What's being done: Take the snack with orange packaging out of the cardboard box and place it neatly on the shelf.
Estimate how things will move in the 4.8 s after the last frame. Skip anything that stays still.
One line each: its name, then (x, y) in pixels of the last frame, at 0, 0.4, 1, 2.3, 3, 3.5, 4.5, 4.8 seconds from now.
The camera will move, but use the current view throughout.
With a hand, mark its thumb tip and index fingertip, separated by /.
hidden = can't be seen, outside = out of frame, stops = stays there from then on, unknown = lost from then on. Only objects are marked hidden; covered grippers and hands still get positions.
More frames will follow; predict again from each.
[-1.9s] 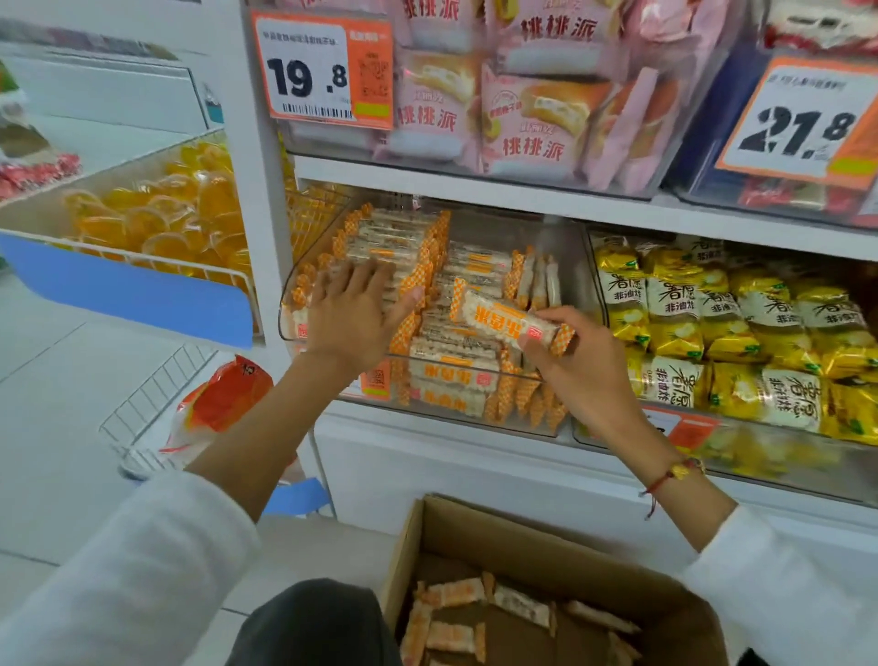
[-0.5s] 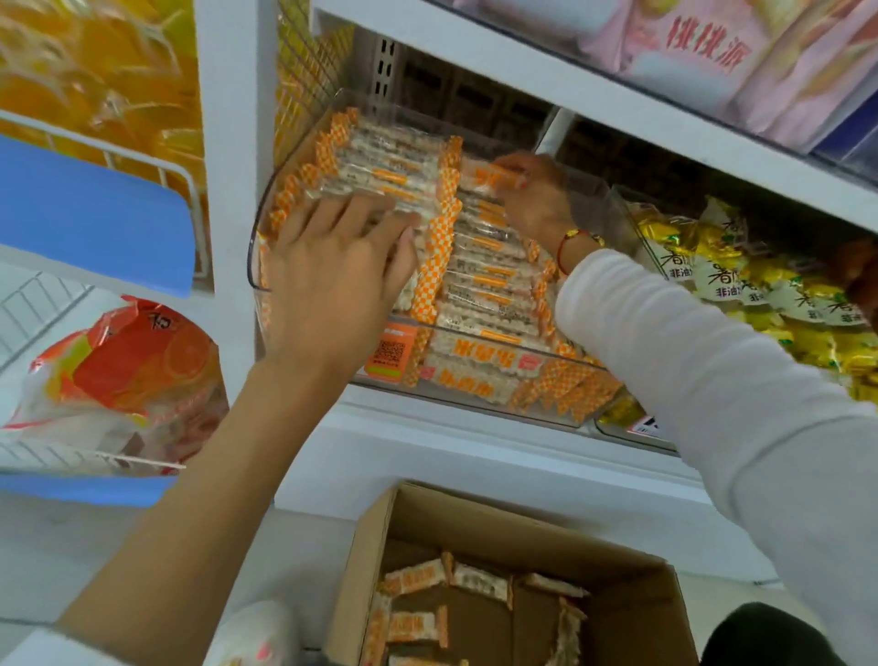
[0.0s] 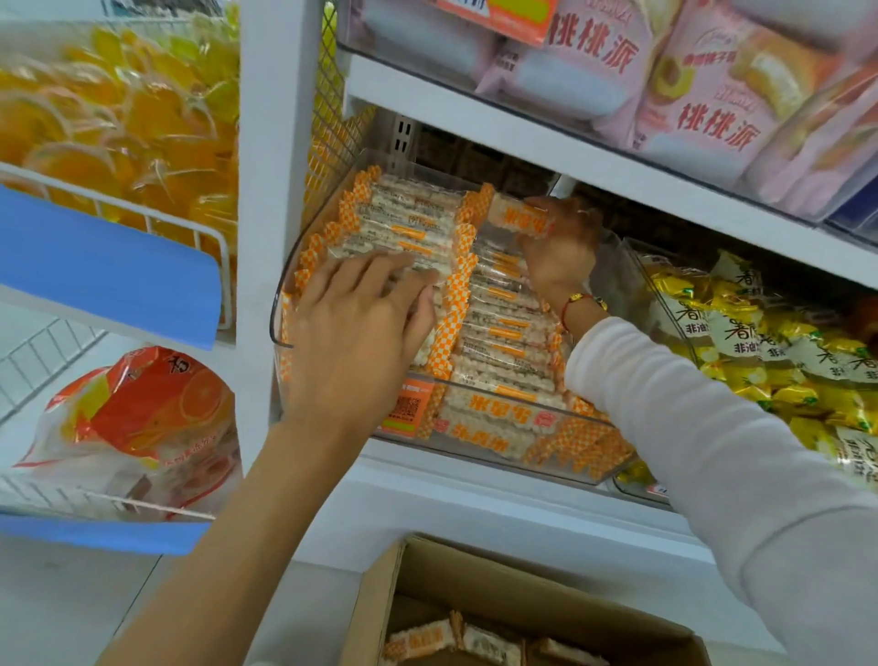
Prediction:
bunch of orange-checkered snack bars: hidden hidden hidden outside outside outside (726, 651) (736, 591)
left hand: (419, 282)/(425, 273) (419, 281)/(422, 275) (426, 286)/(428, 282) outside/(463, 614) outside/(427, 615) (445, 659)/(427, 618) (667, 543)/(631, 514) (658, 507)/(623, 482)
right hand: (522, 235)/(526, 203) (522, 245)/(525, 219) (526, 288)/(514, 250) outside outside outside/(558, 655) (701, 601)/(671, 576) (736, 527)/(732, 490)

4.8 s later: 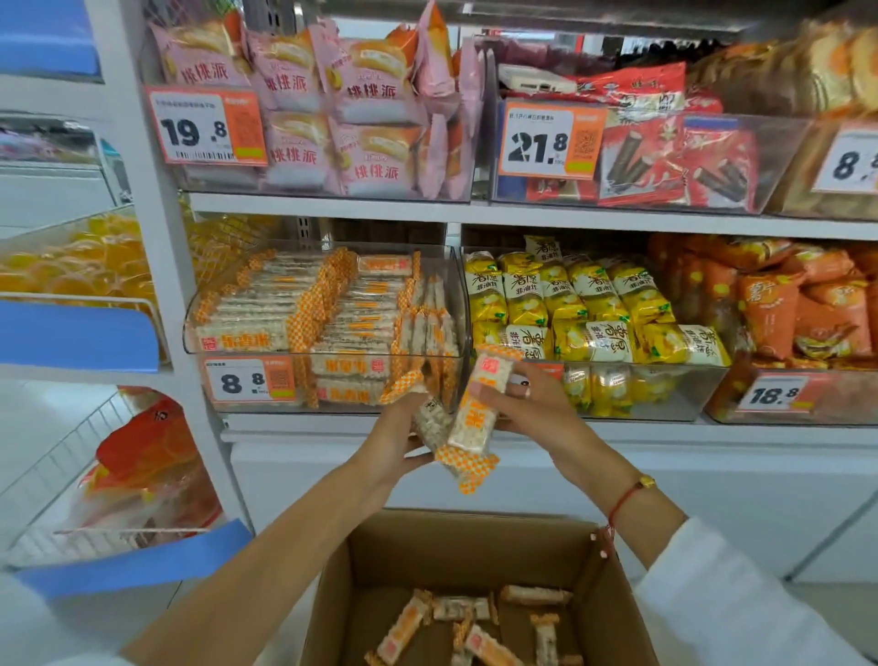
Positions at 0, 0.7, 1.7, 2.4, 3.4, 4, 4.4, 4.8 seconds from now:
bunch of orange-checkered snack bars: (460, 416) (421, 370) (368, 275) (366, 276) (374, 278) stops
left hand: (428, 389)/(427, 390) (408, 333)/(410, 332) (296, 299)/(297, 299) (297, 296)/(298, 296) (305, 332)/(312, 319) (409, 536)/(416, 523) outside outside/(433, 658)
right hand: (469, 385)/(478, 368) (419, 387)/(415, 334) (377, 279)/(371, 257) (385, 274)/(365, 255) (389, 324)/(375, 305) (517, 565)/(501, 545) outside/(492, 631) outside/(498, 623)

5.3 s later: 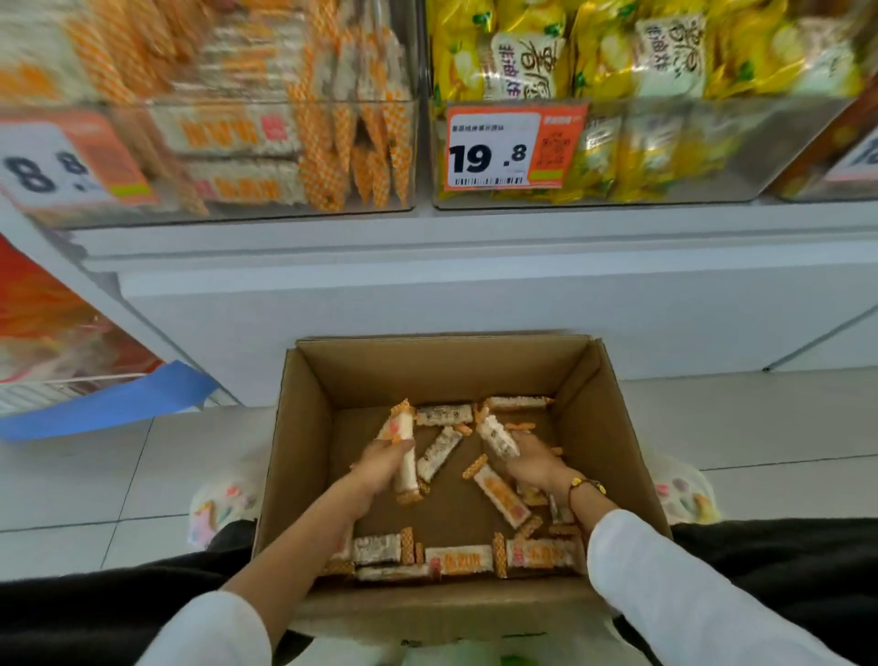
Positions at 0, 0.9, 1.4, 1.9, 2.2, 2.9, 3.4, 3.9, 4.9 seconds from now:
stack of orange-checkered snack bars: (497, 437) (485, 489) (519, 452) (503, 403) (459, 363) (461, 370) (410, 392) (402, 424) (347, 203)
left hand: (412, 440)/(399, 443) (444, 462)/(433, 429) (457, 481)/(438, 476) (422, 381)/(430, 395) (430, 346)/(461, 356) (438, 351)/(474, 361) (417, 363)/(441, 378) (401, 405)/(417, 405) (349, 129)/(394, 133)
right hand: (498, 467)/(492, 455) (497, 505)/(502, 480) (492, 452)/(522, 447) (491, 394)/(476, 402) (454, 354)/(453, 348) (468, 330)/(462, 329) (471, 365)/(447, 362) (470, 456)/(470, 449) (350, 195)/(353, 120)

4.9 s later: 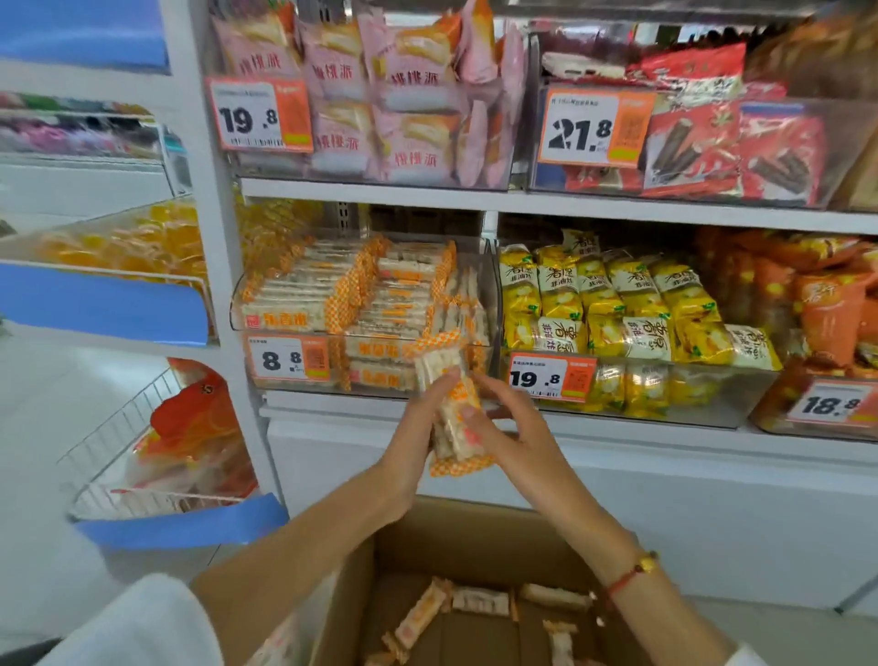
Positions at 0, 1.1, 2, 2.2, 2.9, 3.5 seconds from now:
stack of orange-checkered snack bars: (451, 404) (404, 271) (403, 274) (410, 271) (403, 277) (404, 284)
left hand: (463, 373)/(481, 372) (325, 287)/(317, 274) (326, 290)/(318, 294) stops
right hand: (459, 403)/(463, 366) (400, 293)/(406, 242) (385, 297)/(398, 241) (401, 296)/(395, 243) (397, 300)/(397, 246) (399, 306)/(398, 258)

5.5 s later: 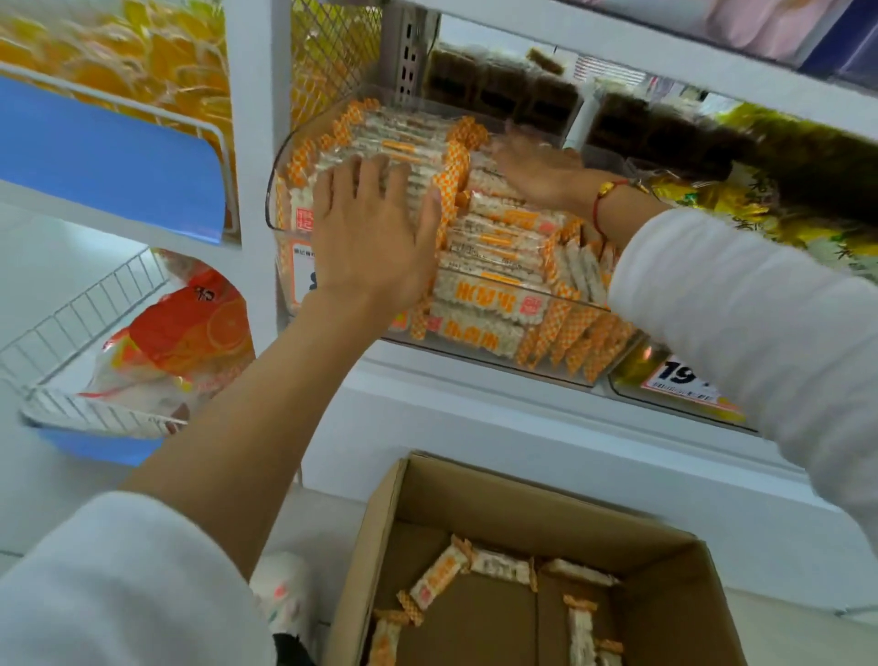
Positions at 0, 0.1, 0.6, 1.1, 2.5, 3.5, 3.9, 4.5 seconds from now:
pair of orange-checkered snack bars: (438, 577) (438, 577) (438, 577) (450, 576) (508, 603) (522, 204) (429, 170) (470, 178)
bunch of orange-checkered snack bars: (580, 633) (580, 633) (580, 633) (580, 633) (579, 603) (700, 318) (510, 208) (515, 211)
left hand: (429, 193)/(398, 164) (433, 187)/(400, 156) (526, 381)/(522, 378) (452, 572)/(452, 552) (516, 610)/(504, 576) (543, 178)/(536, 200) (451, 130)/(395, 107) (486, 144)/(483, 124)
right hand: (490, 140)/(503, 118) (495, 163)/(504, 134) (602, 484)/(586, 454) (593, 616)/(587, 587) (579, 613)/(582, 586) (719, 268)/(701, 251) (501, 214)/(486, 185) (535, 227)/(510, 176)

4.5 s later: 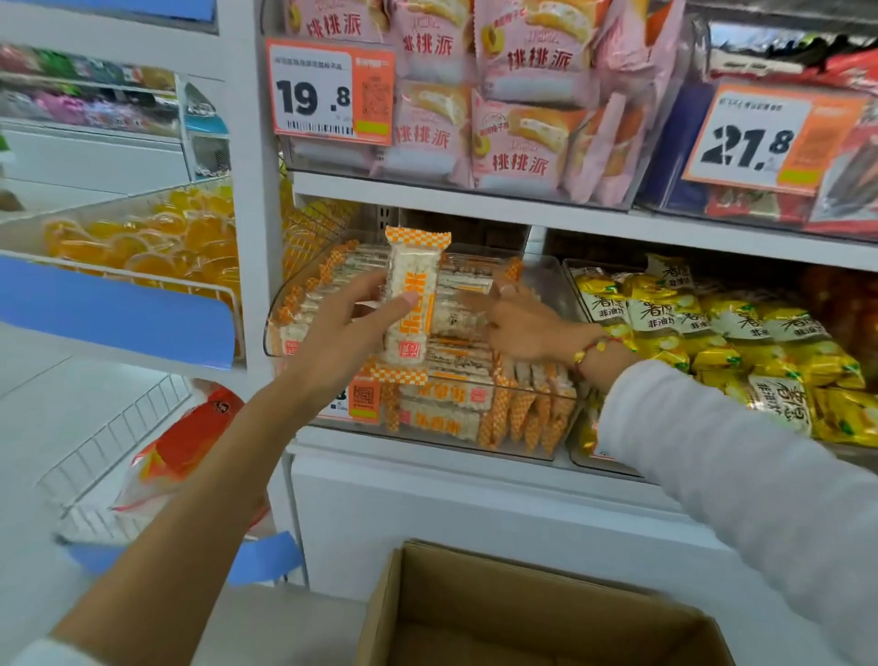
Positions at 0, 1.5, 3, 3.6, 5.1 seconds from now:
pair of orange-checkered snack bars: (410, 305) (474, 342) (463, 343) (486, 352) hidden
left hand: (410, 287)/(413, 269) (444, 338)/(453, 290) (434, 336)/(446, 295) (450, 344)/(461, 300) (454, 653)/(449, 618)
right hand: (481, 327)/(458, 289) (486, 350)/(483, 300) (473, 334)/(485, 282) (499, 360)/(485, 306) outside

